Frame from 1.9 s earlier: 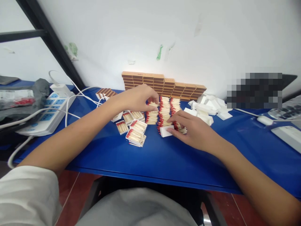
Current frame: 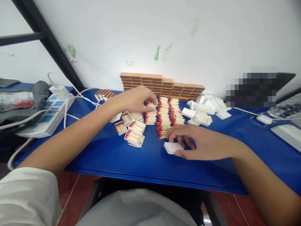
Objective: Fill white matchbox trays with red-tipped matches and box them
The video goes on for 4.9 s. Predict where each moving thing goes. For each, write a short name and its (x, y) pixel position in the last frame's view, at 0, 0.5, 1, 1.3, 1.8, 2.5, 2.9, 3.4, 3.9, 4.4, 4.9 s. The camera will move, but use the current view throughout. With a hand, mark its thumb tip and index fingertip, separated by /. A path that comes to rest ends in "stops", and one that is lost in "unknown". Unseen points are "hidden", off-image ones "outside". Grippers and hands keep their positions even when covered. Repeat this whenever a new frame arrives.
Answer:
white matchbox tray: (173, 148) (204, 105) hidden hidden hidden hidden hidden hidden hidden hidden hidden
white matchbox tray: (137, 127) (137, 127) (137, 127) (137, 127) (137, 127) (137, 127) (137, 127) (137, 127) (137, 127) (141, 121) (153, 122)
empty white matchbox tray: (189, 113) (189, 113) (189, 112) (197, 113) hidden hidden hidden hidden hidden hidden (206, 117)
red-tipped match: hidden hidden hidden (186, 113) (189, 115) hidden hidden (182, 109) (179, 109) hidden hidden
left hand: (154, 109)/(155, 107) (154, 108)/(155, 106) (155, 109)/(154, 107) (155, 109)/(154, 107) (155, 110)/(154, 108) (155, 110)/(154, 108) (155, 110)/(155, 108) (155, 109)/(154, 108) (147, 121)/(147, 116) (143, 131)/(143, 122) (158, 130)/(151, 124)
right hand: (177, 152)/(171, 147) (199, 108)/(203, 105) (189, 116)/(185, 111) (196, 117)/(195, 111) (191, 114)/(194, 117) (183, 109)/(183, 112) (184, 112)/(184, 115) (186, 110)/(187, 113) (182, 108)/(182, 113) (179, 112)/(178, 116) (164, 127)/(160, 119)

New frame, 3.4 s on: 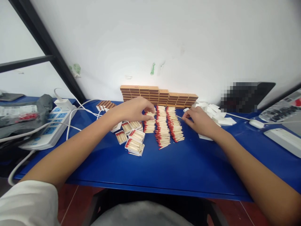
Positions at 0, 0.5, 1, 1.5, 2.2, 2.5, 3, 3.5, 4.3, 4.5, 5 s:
white matchbox tray: (137, 135) (137, 135) (142, 130) (153, 130) (152, 137) (149, 138) (149, 137) (148, 132) (150, 129) (169, 112) hidden
left hand: (154, 118)/(153, 117) (147, 130)/(147, 125) (143, 139)/(143, 131) (157, 138)/(151, 132) (155, 143)/(152, 127) (144, 160)/(151, 128) (143, 161)/(152, 126) (145, 161)/(153, 125) (146, 153)/(150, 122) (144, 158)/(150, 125) (139, 148)/(138, 132)
right hand: (183, 118)/(184, 120) (179, 117)/(179, 121) (177, 120)/(176, 124) (163, 135)/(159, 127) (157, 141)/(155, 135) (151, 144)/(150, 138) (151, 141)/(145, 136) (149, 130)/(148, 127) (152, 133)/(151, 126) (168, 117)/(169, 110) (159, 131)/(157, 129)

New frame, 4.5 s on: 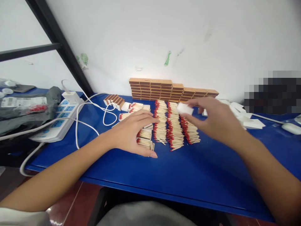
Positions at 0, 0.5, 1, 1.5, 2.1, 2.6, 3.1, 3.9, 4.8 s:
white matchbox tray: (145, 144) (145, 144) (149, 146) (160, 153) (162, 143) (161, 135) (160, 137) (162, 165) (192, 140)
left hand: (155, 160)/(162, 123) (150, 149)/(149, 131) (151, 122)/(153, 116) (153, 124)/(153, 117) (153, 125)/(153, 117) (154, 126)/(154, 118) (157, 133)/(156, 120) (155, 129)/(155, 120) (154, 127)/(154, 118)
right hand: (183, 115)/(184, 107) (173, 131)/(170, 129) (155, 151)/(159, 144) (165, 158)/(170, 152) (165, 147)/(164, 145) (166, 135)/(166, 131) (162, 142)/(163, 134) (168, 172)/(166, 164) (177, 129)/(179, 126)

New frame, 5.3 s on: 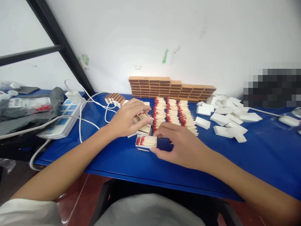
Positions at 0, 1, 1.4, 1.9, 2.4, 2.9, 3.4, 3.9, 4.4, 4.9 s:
white matchbox tray: (148, 142) (161, 146) (162, 141) (160, 136) (161, 136) (162, 135) (167, 160) (212, 107) hidden hidden
white matchbox tray: (145, 129) (145, 129) (145, 129) (145, 129) (145, 129) (145, 129) (145, 129) (145, 126) (144, 128) (155, 132)
left hand: (152, 120)/(152, 112) (153, 120)/(153, 113) (153, 120)/(153, 114) (151, 119)/(152, 113) (150, 115)/(150, 112) (149, 115)/(150, 113) (149, 115)/(149, 113) (153, 134)/(152, 122) (150, 136)/(153, 125) (163, 142)/(161, 130)
right hand: (155, 147)/(158, 141) (163, 150)/(163, 144) (164, 144)/(162, 143) (164, 134)/(163, 131) (162, 141)/(161, 134) (162, 140)/(162, 132) (170, 171)/(169, 161) (203, 110)/(215, 107) (193, 112)/(195, 113) (186, 120)/(185, 123)

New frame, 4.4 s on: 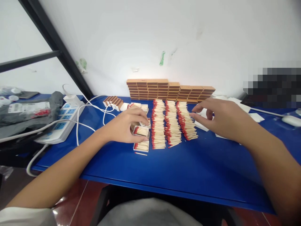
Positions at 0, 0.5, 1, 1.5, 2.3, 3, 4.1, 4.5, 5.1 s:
white matchbox tray: (201, 126) (203, 123) (204, 121) (205, 120) hidden hidden hidden hidden hidden
white matchbox tray: (142, 131) (152, 135) (146, 123) (143, 117) (142, 118) (143, 119) (159, 140) (193, 149) (195, 141)
left hand: (147, 139)/(150, 128) (160, 146)/(159, 133) (155, 132)/(155, 117) (151, 124)/(150, 112) (151, 125)/(150, 114) (151, 126)/(150, 113) (165, 161)/(168, 121) (159, 142)/(161, 116) (157, 133)/(158, 120)
right hand: (191, 114)/(193, 114) (183, 123)/(183, 126) (175, 128)/(172, 129) (199, 122)/(198, 118) (199, 110)/(195, 103) (203, 109)/(201, 108) (169, 146)/(161, 135) (204, 153)/(197, 142) (203, 143)/(197, 138)

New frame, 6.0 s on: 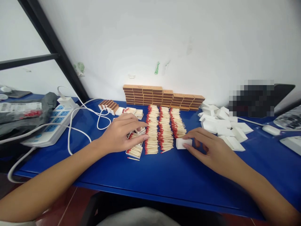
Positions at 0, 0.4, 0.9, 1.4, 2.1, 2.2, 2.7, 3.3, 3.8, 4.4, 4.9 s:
white matchbox tray: (183, 144) (184, 143) (183, 144) (191, 141) hidden hidden hidden hidden hidden hidden hidden
white matchbox tray: (135, 138) (135, 138) (135, 138) (135, 138) (135, 138) (135, 138) (137, 141) (186, 114) (187, 112) (187, 110) (186, 109)
left hand: (148, 137)/(149, 127) (148, 136)/(149, 127) (147, 136)/(149, 128) (146, 134)/(148, 128) (140, 124)/(141, 119) (138, 121)/(139, 117) (134, 130)/(143, 119) (138, 132)/(142, 120) stops
right hand: (187, 144)/(183, 140) (189, 144)/(182, 137) (186, 149)/(181, 139) (194, 149)/(191, 138) (173, 153)/(169, 146) (149, 155)/(150, 149) (142, 145)/(146, 141) (187, 118)/(190, 114) (189, 114)/(186, 113) (188, 112)/(186, 110) (188, 111)/(186, 108)

